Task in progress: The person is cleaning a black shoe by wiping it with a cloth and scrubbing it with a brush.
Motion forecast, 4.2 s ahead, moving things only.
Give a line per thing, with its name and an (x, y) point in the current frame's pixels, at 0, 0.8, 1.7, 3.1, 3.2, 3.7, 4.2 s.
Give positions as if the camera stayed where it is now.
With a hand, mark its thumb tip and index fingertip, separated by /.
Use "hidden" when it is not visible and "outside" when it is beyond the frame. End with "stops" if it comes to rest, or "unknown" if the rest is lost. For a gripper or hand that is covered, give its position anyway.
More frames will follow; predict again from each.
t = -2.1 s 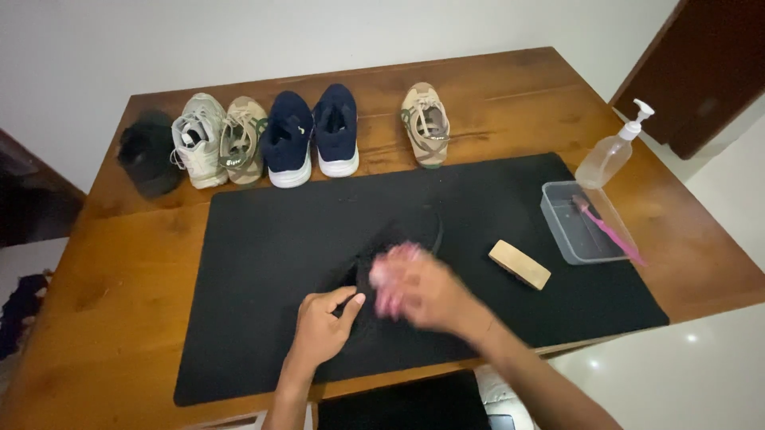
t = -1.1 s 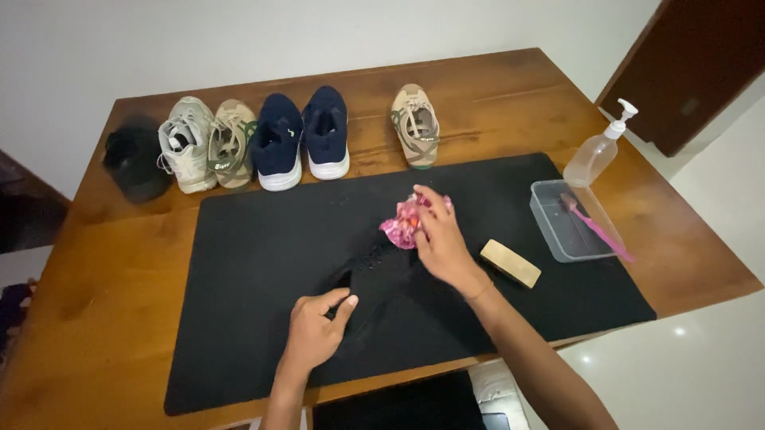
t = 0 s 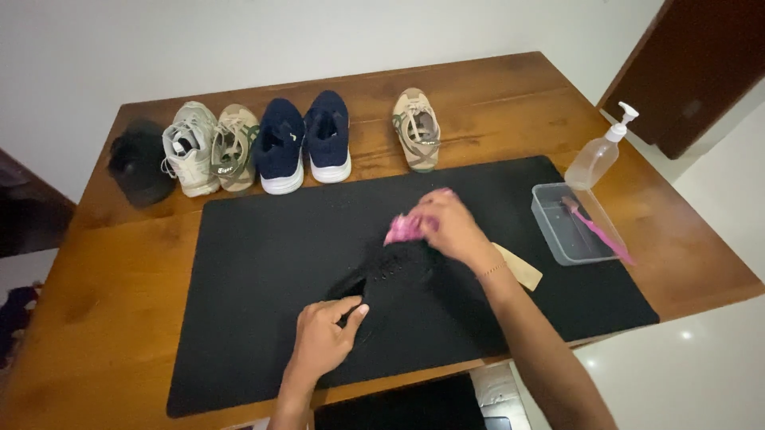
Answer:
black sneaker: (385, 275) (386, 277) (382, 269) (377, 271) (375, 269) (366, 261) (361, 263)
pink patterned cloth: (415, 220) (397, 271) (483, 190) (485, 204) stops
wooden shoe brush: (515, 266) (515, 266) (515, 266) (468, 246) (407, 269) (362, 309) (353, 338)
left hand: (364, 308)/(367, 302) (365, 309)/(365, 303) (358, 304)/(352, 297) (351, 296)/(356, 302) (347, 293)/(355, 302) (332, 290)/(341, 297) (298, 290)/(332, 287)
right hand: (424, 223)/(409, 220) (411, 291)/(394, 290) (472, 206)/(464, 183) (471, 258)/(460, 230) (400, 283)/(394, 254) (357, 323)/(373, 308) (355, 353)/(336, 336)

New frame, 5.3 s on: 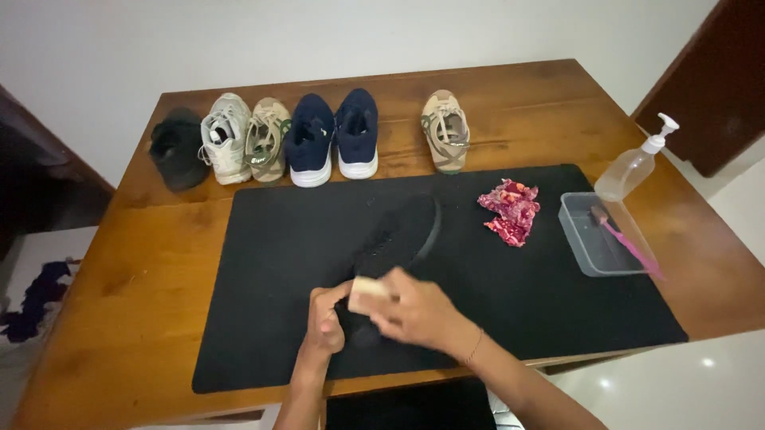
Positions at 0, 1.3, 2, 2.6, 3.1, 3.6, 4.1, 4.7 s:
black sneaker: (387, 260) (401, 267) (394, 268) (391, 266) (390, 266) (401, 277) stops
wooden shoe brush: (375, 297) (443, 209) (413, 277) (382, 306) (385, 300) (374, 341) (368, 352) (366, 344)
left hand: (324, 328)/(371, 285) (379, 301)/(375, 285) (374, 298)/(374, 290) (330, 316)/(366, 283) (328, 336)/(371, 289) (376, 293)/(344, 311) (381, 294)/(360, 311) (374, 292)/(354, 306)
right hand: (376, 317)/(355, 297) (439, 221)/(424, 199) (408, 294)/(409, 258) (382, 331)/(371, 303) (386, 327)/(371, 299) (383, 355)/(361, 342) (374, 363)/(355, 353) (372, 364)/(355, 346)

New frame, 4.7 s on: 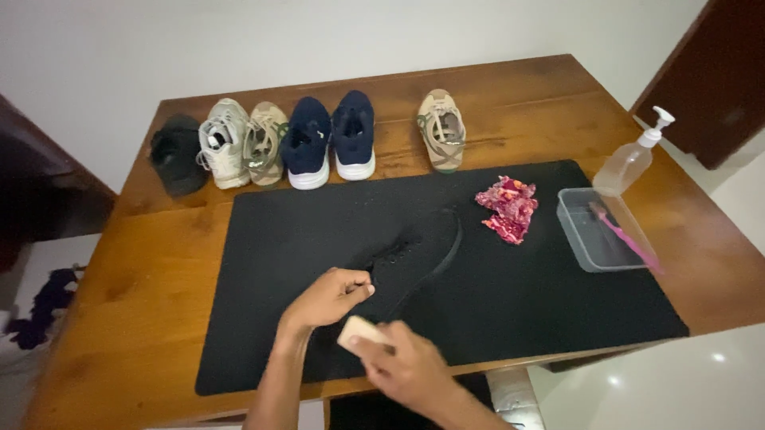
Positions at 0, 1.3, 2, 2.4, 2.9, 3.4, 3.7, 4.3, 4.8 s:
black sneaker: (400, 272) (404, 275) (402, 276) (395, 271) (403, 263) (400, 265) (398, 268) (390, 259) (380, 265)
wooden shoe brush: (366, 339) (403, 273) (443, 257) (517, 220) (589, 214) (531, 209) (427, 253) (395, 288) (401, 285)
left hand: (372, 288)/(353, 302) (380, 316)/(363, 307) (387, 314)/(358, 307) (360, 292)/(361, 299) (376, 289)/(377, 300) (367, 283)/(369, 278) (366, 288)/(352, 303) (362, 300)/(331, 309) (350, 292)/(322, 306)
right hand: (372, 359)/(354, 342) (402, 296)/(391, 280) (439, 278)/(432, 255) (511, 236)/(514, 211) (585, 209)/(586, 214) (527, 229)/(532, 208) (422, 274)/(423, 238) (394, 315)/(383, 282) (400, 311)/(400, 283)

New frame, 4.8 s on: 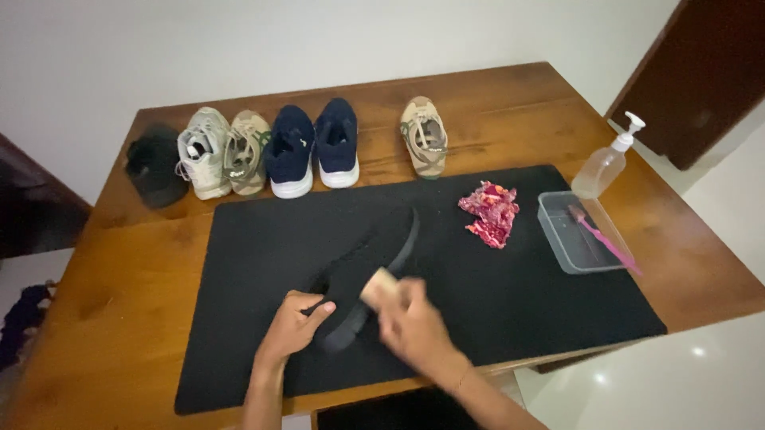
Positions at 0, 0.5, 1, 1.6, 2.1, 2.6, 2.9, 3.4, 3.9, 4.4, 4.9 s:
black sneaker: (363, 275) (363, 276) (360, 276) (363, 276) (362, 277) (365, 282) (360, 286) (369, 278) (367, 267) (365, 279) (385, 267)
wooden shoe brush: (385, 294) (379, 302) (334, 352) (405, 278) (399, 244) (404, 240) (396, 241) (547, 205) (563, 217) (544, 251) (428, 344)
left hand: (333, 302)/(305, 318) (333, 300)/(302, 319) (332, 299)/(301, 317) (334, 300)/(305, 318) (337, 300)/(305, 316) (340, 300)/(308, 315) (338, 300)/(311, 315) (349, 311)/(344, 324) (401, 312)/(378, 336) (370, 351)/(370, 311) (419, 316)/(390, 314)
right hand: (385, 320)/(384, 292) (380, 326)/(369, 294) (345, 367)/(323, 356) (405, 297)/(393, 271) (402, 267)/(391, 240) (409, 259)/(389, 237) (401, 262)/(386, 237) (545, 216)/(545, 195) (561, 215)/(564, 224) (549, 272)/(547, 238) (425, 365)/(415, 337)

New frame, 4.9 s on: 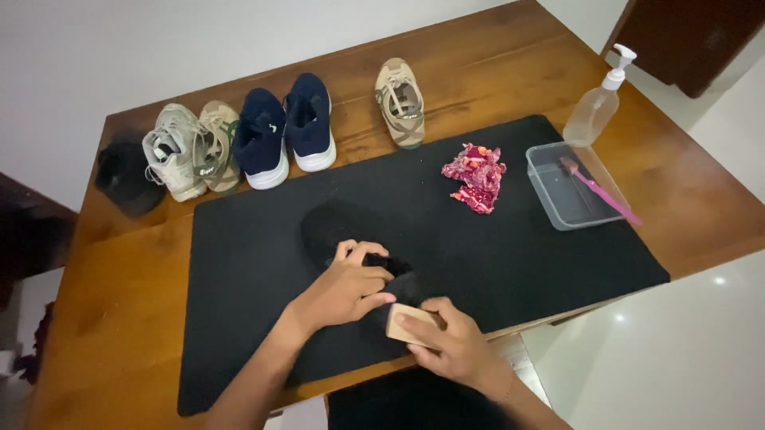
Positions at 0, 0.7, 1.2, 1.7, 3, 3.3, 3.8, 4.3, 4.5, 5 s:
black sneaker: (359, 253) (352, 278) (349, 277) (345, 270) (347, 272) (346, 269) (347, 271) (347, 275) (349, 277) (350, 263)
wooden shoe brush: (414, 326) (412, 241) (410, 244) (381, 257) (408, 229) (389, 237) (364, 274) (359, 323) (479, 235) (556, 177)
left hand: (398, 301)/(370, 301) (379, 229)/(363, 264) (380, 220)/(373, 243) (376, 214)/(361, 236) (376, 214)/(360, 238) (375, 211)/(360, 234) (381, 214)/(348, 225) (374, 205)/(360, 230) (377, 206)/(365, 230) (381, 222)/(372, 218)
right hand: (413, 347)/(400, 321) (411, 261)/(405, 249) (404, 261)/(401, 240) (376, 277)/(371, 257) (404, 247)/(399, 227) (385, 260)/(379, 238) (364, 298)/(347, 277) (364, 349)/(347, 327) (483, 252)/(481, 228) (554, 193)/(553, 189)

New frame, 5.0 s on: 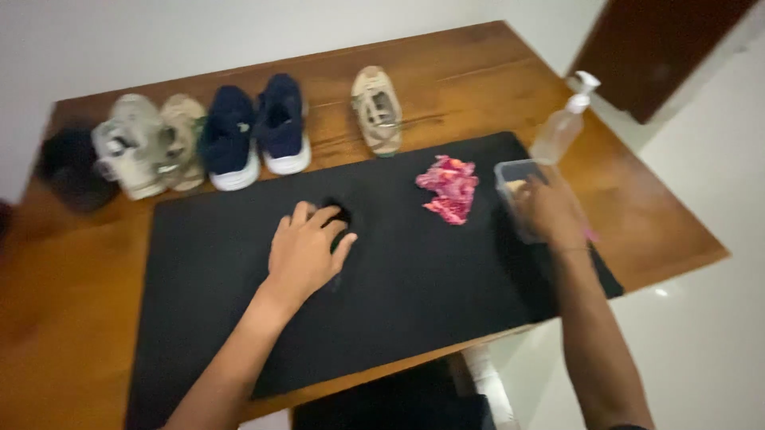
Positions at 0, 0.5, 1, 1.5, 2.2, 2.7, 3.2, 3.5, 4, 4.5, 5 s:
black sneaker: (318, 275) (301, 282) (300, 290) (302, 290) (311, 293) (311, 299) (312, 303) (312, 301) (319, 302) (316, 296) (312, 298)
wooden shoe brush: (521, 193) (417, 249) (315, 330) (317, 332) (289, 350) (331, 296) (341, 292) (352, 270) (360, 270) (352, 289) (344, 306)
left hand: (351, 233)/(342, 228) (311, 245)/(304, 253) (313, 255)/(301, 258) (318, 261)/(301, 266) (333, 271)/(320, 264) (323, 266)/(317, 269) (324, 267)/(319, 271) (325, 262)/(323, 272) (332, 260)/(322, 274) (322, 257)/(317, 269) (319, 256)/(313, 267)
right hand: (520, 209)/(518, 205) (422, 268)/(415, 239) (317, 349)/(297, 333) (307, 354)/(329, 330) (294, 374)/(268, 359) (332, 317)/(318, 301) (341, 314)/(335, 303) (348, 294)/(337, 281) (356, 288)/(344, 270) (349, 312)/(345, 298) (344, 331)/(337, 320)

